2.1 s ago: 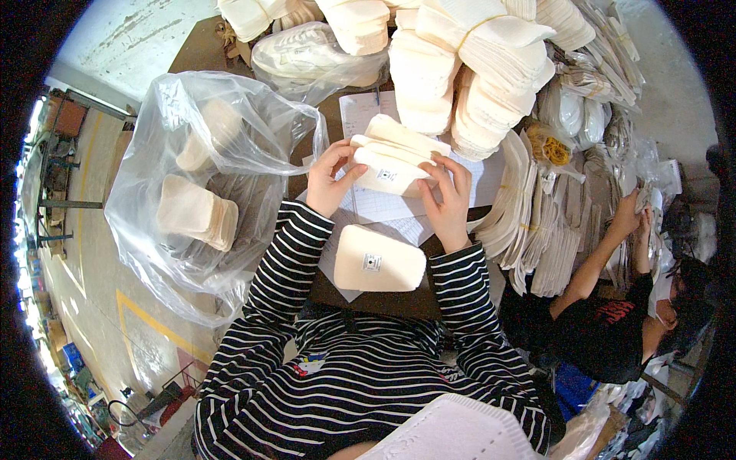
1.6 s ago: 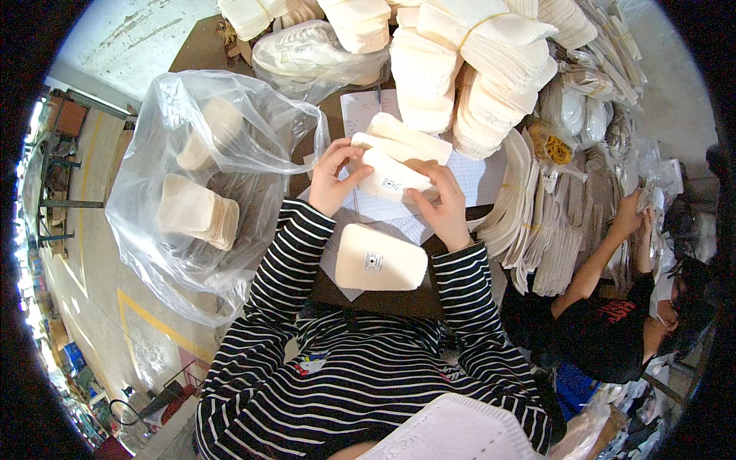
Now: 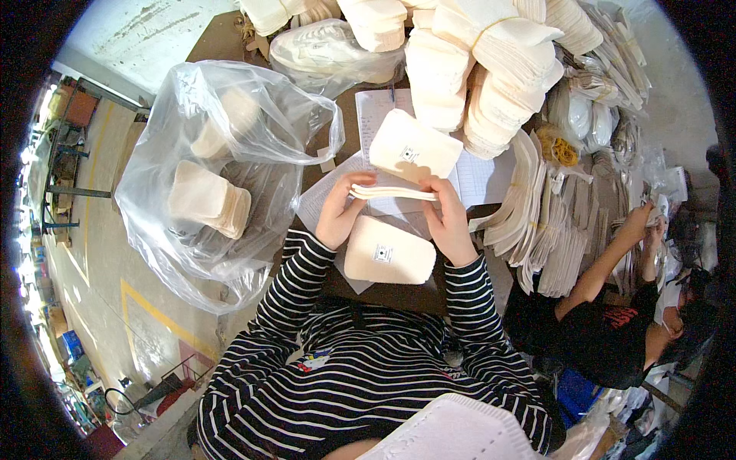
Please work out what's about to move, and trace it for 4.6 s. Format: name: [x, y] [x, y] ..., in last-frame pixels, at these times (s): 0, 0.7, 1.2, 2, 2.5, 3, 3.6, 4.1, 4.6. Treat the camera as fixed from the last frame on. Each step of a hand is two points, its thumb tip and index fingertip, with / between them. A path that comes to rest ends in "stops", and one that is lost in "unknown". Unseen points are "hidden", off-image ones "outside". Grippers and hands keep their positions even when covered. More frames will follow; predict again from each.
left hand: [367, 198]/[373, 178] [363, 253]/[351, 220] [367, 251]/[362, 201] [367, 242]/[354, 203] [356, 194]/[352, 160] [382, 159]/[370, 122] [373, 179]/[364, 162] [364, 172]/[359, 164] [364, 171]/[361, 153]
right hand: [428, 202]/[424, 179] [432, 256]/[438, 237] [394, 282]/[414, 225] [394, 283]/[408, 231] [436, 189]/[453, 153] [435, 176]/[439, 162] [427, 185]/[434, 163] stops

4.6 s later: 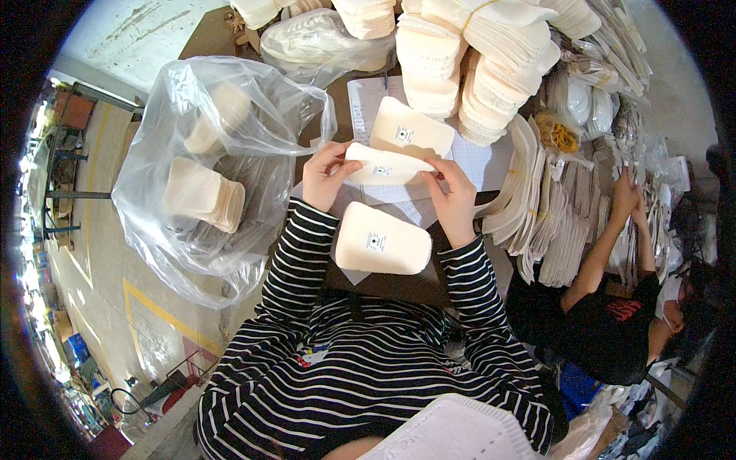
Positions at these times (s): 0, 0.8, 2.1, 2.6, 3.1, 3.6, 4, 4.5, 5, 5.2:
stack of cream shoe tongues: [383, 240] [383, 240] [383, 240] [383, 240] [383, 240] [383, 240] [382, 241] [382, 260] [383, 222] [382, 223]
thin stack of cream shoe tongues: [412, 129] [412, 129] [412, 129] [412, 129] [391, 141] [386, 211] hidden hidden hidden hidden
left hand: [358, 164]/[355, 147] [326, 210]/[327, 197] [349, 289]/[342, 272] [348, 234]/[340, 205] [334, 216]/[324, 188] [342, 216]/[341, 193] [353, 241]/[337, 207] [360, 280]/[362, 237] [378, 254]/[366, 180] [378, 248]/[372, 185]
right hand: [425, 174]/[430, 159] [436, 227]/[441, 208] [410, 295]/[409, 249] [420, 238]/[425, 219] [423, 157]/[427, 142] [439, 223]/[438, 203] [418, 251]/[433, 219] [405, 282]/[418, 232] [403, 254]/[420, 195] [400, 244]/[411, 198]

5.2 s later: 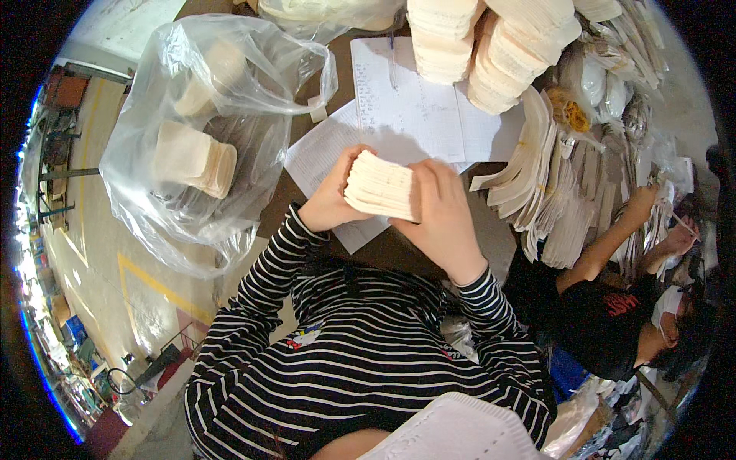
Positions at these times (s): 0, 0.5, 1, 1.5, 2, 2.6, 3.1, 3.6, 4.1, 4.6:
stack of cream shoe tongues: [383, 187] [382, 182] [397, 85] [368, 110] [372, 113] [372, 110] [374, 111] [379, 111] [384, 111] [387, 110]
left hand: [378, 215]/[373, 148] [385, 205]/[379, 145] [354, 91]/[385, 82] [357, 108]/[385, 107] [362, 102]/[392, 101] [366, 97]/[397, 96] [367, 91]/[398, 91] [369, 86]/[402, 85] [370, 84]/[403, 82] [367, 82]/[406, 80]
right hand: [401, 212]/[415, 163] [398, 200]/[409, 160] [377, 119]/[427, 84] [407, 123]/[412, 103] [410, 121]/[423, 101] [412, 120]/[416, 104] [401, 124]/[414, 108] [413, 119]/[416, 109] [401, 125]/[415, 110] [404, 123]/[412, 106]

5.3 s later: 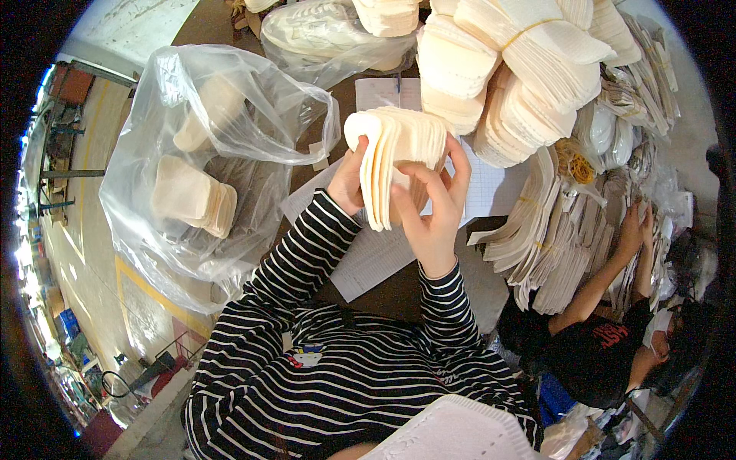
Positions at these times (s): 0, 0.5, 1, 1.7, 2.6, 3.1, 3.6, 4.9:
stack of cream shoe tongues: [397, 155] [396, 158] [394, 244] [390, 269] [400, 262] [400, 262] [400, 262] [357, 258]
clear plastic bag: [207, 172] [207, 172] [207, 172] [207, 172] [214, 157] [202, 168] stops
small stack of cream shoe tongues: [209, 113] [209, 113] [209, 113] [209, 113] [222, 101] [208, 122] stops
left hand: [361, 130]/[398, 130] [361, 130]/[399, 128] [384, 217]/[397, 208] [241, 157]/[239, 136] [210, 123]/[214, 76] [372, 303]/[376, 294] [357, 274]/[349, 243] [328, 262]/[345, 218]
right hand: [397, 186]/[406, 168] [389, 190]/[399, 167] [424, 239]/[421, 218] [422, 249]/[457, 212] [463, 256]/[493, 227] [390, 312]/[392, 262] [417, 241]/[428, 216] [569, 171]/[574, 169]

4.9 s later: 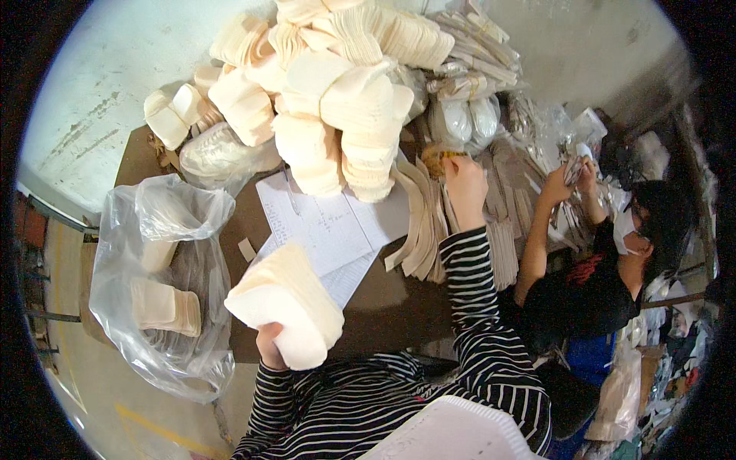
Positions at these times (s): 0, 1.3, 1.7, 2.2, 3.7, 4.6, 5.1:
stack of cream shoe tongues: [285, 306] [309, 320] [299, 328] [302, 308] [283, 294] [286, 284] [157, 152]
yellow rubber band: hidden [453, 160] [478, 149] [351, 270] [301, 296] [294, 282] [153, 164]
left hand: [275, 326]/[279, 291] [295, 330]/[310, 298] [285, 335]/[300, 300] [276, 310]/[310, 266] [255, 297]/[283, 269] [270, 304]/[273, 279] [129, 196]/[118, 182]
right hand: [441, 169]/[447, 164] [455, 166]/[459, 163] [477, 143]/[474, 145] [356, 278]/[344, 240] [325, 278]/[337, 219] [343, 283]/[327, 243] [330, 314]/[319, 309]

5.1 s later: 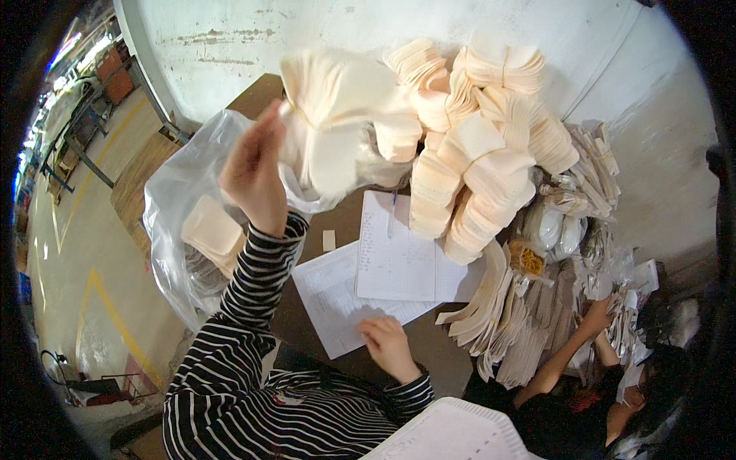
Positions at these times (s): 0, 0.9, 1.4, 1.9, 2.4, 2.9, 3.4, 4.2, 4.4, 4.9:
stack of cream shoe tongues: [333, 115] [346, 99] [346, 99] [346, 99] [346, 99] [346, 99] [346, 99] [346, 99] hidden hidden
clear plastic bag: [207, 213] [207, 213] [227, 214] [242, 215] [241, 217] [244, 229] stops
small stack of cream shoe tongues: [247, 186] [247, 186] [247, 186] [264, 172] [283, 226] [302, 236] [320, 272] [413, 280] stops
thick stack of cream shoe tongues: [213, 233] [213, 233] [213, 233] [213, 233] [213, 233] [213, 233] [213, 233] [317, 264] [348, 268] [364, 278]
left hand: [276, 130]/[273, 111] [250, 224]/[251, 222] [239, 177]/[229, 149] [256, 196]/[249, 185] [290, 241]/[298, 232] [319, 265]/[300, 247] [311, 305]/[304, 273] [330, 302]/[276, 264] [350, 317]/[321, 272] [342, 309]/[335, 283]
right hand: [367, 333]/[361, 324] [366, 331]/[363, 324] [371, 330]/[367, 323] [370, 328]/[366, 323] [347, 337]/[339, 320] [318, 255]/[329, 217] [336, 275]/[356, 240] [335, 303]/[348, 273] [347, 294]/[364, 268] [364, 296]/[386, 272]

